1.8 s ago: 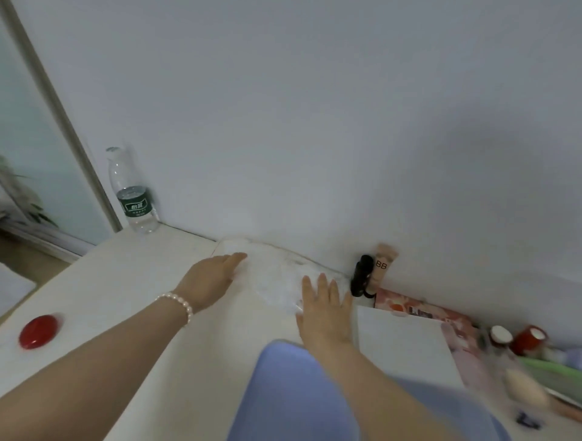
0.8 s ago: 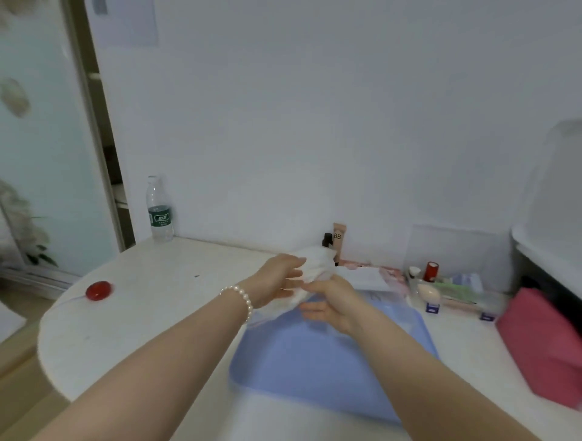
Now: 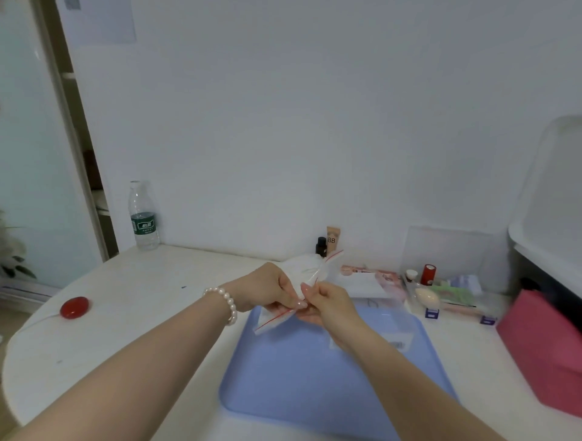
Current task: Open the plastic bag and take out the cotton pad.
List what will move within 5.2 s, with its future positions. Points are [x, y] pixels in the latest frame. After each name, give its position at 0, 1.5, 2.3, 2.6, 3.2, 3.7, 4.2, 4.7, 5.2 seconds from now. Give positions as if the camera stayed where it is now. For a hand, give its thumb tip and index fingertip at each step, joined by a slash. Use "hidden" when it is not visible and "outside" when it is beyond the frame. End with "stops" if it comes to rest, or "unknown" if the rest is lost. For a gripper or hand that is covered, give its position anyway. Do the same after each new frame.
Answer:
clear zip bag of cotton pads: [300, 280] [308, 282] [295, 287] [288, 277] [286, 316] [285, 317] [278, 316] [284, 297] [274, 291]
left hand: [304, 307]/[294, 305] [320, 304]/[305, 306] [283, 238]/[270, 241] [282, 220]/[265, 229] [284, 268]/[265, 290] [281, 280]/[268, 279] [254, 313]/[262, 314] [245, 302]/[286, 286] [242, 305]/[279, 283]
right hand: [301, 285]/[308, 301] [321, 296]/[317, 309] [326, 318]/[321, 335] [302, 318]/[301, 334] [293, 423]/[287, 366] [316, 352]/[323, 340] [334, 343]/[324, 347] [263, 331]/[264, 310] [263, 319]/[263, 313]

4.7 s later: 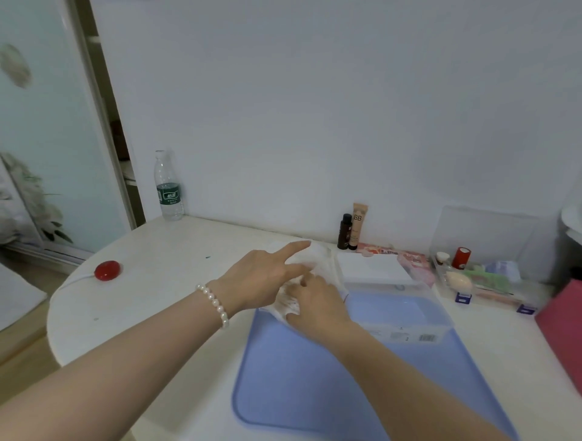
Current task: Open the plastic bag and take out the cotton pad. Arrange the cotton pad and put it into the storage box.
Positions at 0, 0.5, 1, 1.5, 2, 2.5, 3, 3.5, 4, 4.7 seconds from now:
clear zip bag of cotton pads: [311, 271] [302, 265] [303, 265] [290, 270] [300, 273] stops
stack of white cotton pads: hidden hidden [310, 283] [327, 284] [348, 283] [333, 314] [342, 312] [378, 311] [339, 291] [362, 297]
left hand: [270, 274]/[312, 261] [267, 277]/[305, 257] [294, 260]/[303, 252] [292, 253]/[303, 241] [302, 245]/[303, 243] [334, 332]/[332, 266] [341, 316]/[331, 277] [297, 303]/[302, 305] [298, 300]/[308, 300] [309, 317]/[323, 291]
right hand: [286, 304]/[287, 284] [287, 292]/[287, 286] [327, 288]/[318, 284] [354, 285]/[351, 282] [374, 284]/[363, 273] [354, 306]/[339, 299] [329, 309]/[333, 290] [354, 315]/[358, 303] [315, 295]/[329, 283] [350, 285]/[351, 278]

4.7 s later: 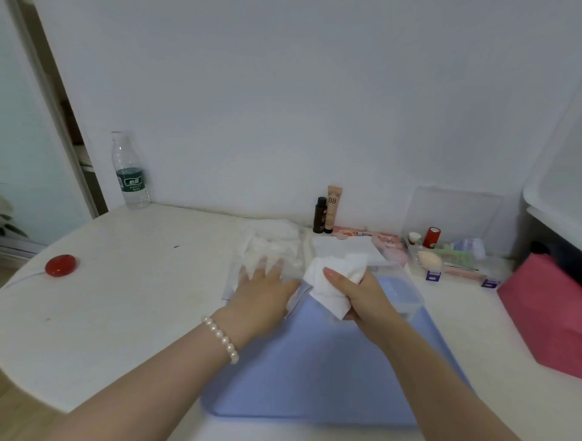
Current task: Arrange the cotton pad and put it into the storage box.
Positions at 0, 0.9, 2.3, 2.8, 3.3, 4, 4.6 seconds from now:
stack of white cotton pads: [335, 280] [343, 248] [347, 274] [343, 274] stops
left hand: [282, 303]/[296, 276] [343, 240]/[339, 234] [333, 245]/[347, 254] [329, 238]/[349, 256] [341, 257]/[347, 257] [333, 247]/[347, 260] [333, 277]/[353, 257]
right hand: [323, 269]/[324, 261] [357, 235]/[355, 228] [363, 268]/[365, 265] [351, 264]/[358, 266] [390, 233]/[384, 238] [350, 254]/[356, 261] [348, 251]/[354, 251]

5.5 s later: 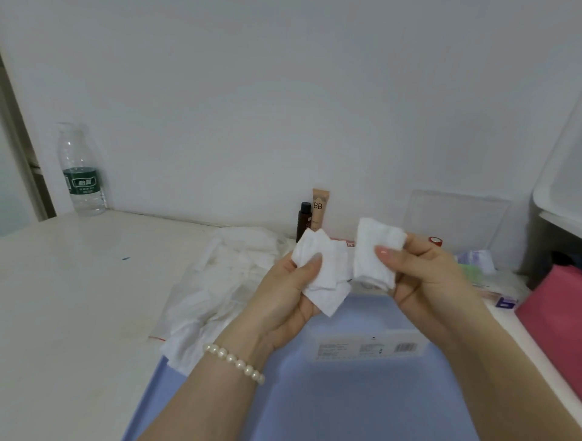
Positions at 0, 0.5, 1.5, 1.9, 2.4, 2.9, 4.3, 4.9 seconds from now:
stack of white cotton pads: [336, 268] [344, 271] [341, 264] [343, 260] [343, 264] [342, 263] [350, 300] [348, 312]
left hand: [322, 257]/[335, 247] [323, 250]/[358, 251] [316, 250]/[343, 245] [322, 257]/[351, 250] [315, 256]/[353, 252] [308, 254]/[349, 249] [350, 324]/[376, 298] [337, 338]/[371, 307]
right hand: [380, 256]/[367, 238] [343, 260]/[351, 252] [390, 238]/[378, 229] [353, 253]/[350, 251] [349, 259]/[354, 263] [354, 260]/[353, 258] [344, 288]/[345, 277] [343, 306]/[349, 278]

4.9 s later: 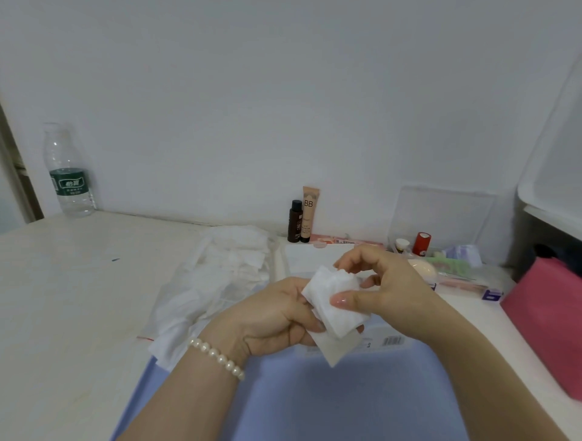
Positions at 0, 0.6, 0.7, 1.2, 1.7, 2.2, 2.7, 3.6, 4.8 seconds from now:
stack of white cotton pads: [335, 307] [333, 276] [334, 275] [339, 280] [331, 276] [327, 276] [360, 264] [342, 288] [301, 291]
left hand: [325, 333]/[357, 302] [325, 277]/[346, 273] [323, 276]/[345, 273] [321, 273]/[341, 269] [318, 262]/[348, 263] [317, 256]/[349, 261] [333, 274]/[348, 271] [346, 316]/[352, 272] [297, 263]/[296, 260]
right hand: [330, 302]/[335, 274] [338, 267]/[343, 253] [340, 264]/[345, 249] [351, 285]/[337, 264] [328, 281]/[334, 267] [318, 279]/[333, 259] [371, 249]/[358, 246] [337, 272]/[347, 260] [307, 314]/[310, 293]

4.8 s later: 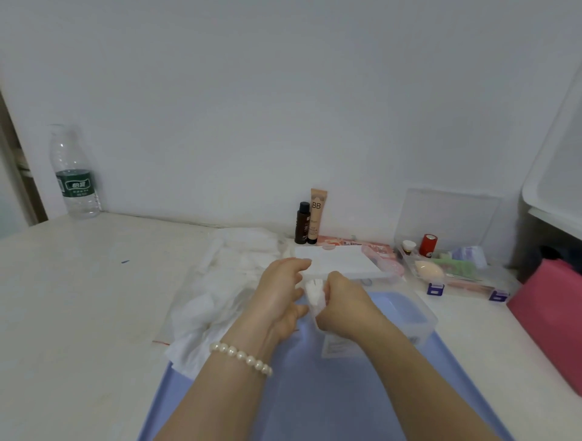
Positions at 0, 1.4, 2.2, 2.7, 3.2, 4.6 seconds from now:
stack of white cotton pads: [315, 293] [322, 303] [322, 303] [322, 303] hidden hidden
bunch of white cotton pads: hidden [216, 352] [238, 339] [239, 340] [249, 332] [342, 288]
left hand: [312, 265]/[310, 262] [183, 328]/[220, 306] [195, 325]/[221, 311] [251, 368]/[238, 303] [237, 333]/[227, 339] [344, 267]/[351, 268]
right hand: [321, 316]/[324, 295] [247, 353]/[236, 367] [266, 339]/[258, 309] [268, 326]/[264, 322] [279, 327]/[261, 310] [343, 278]/[366, 240]

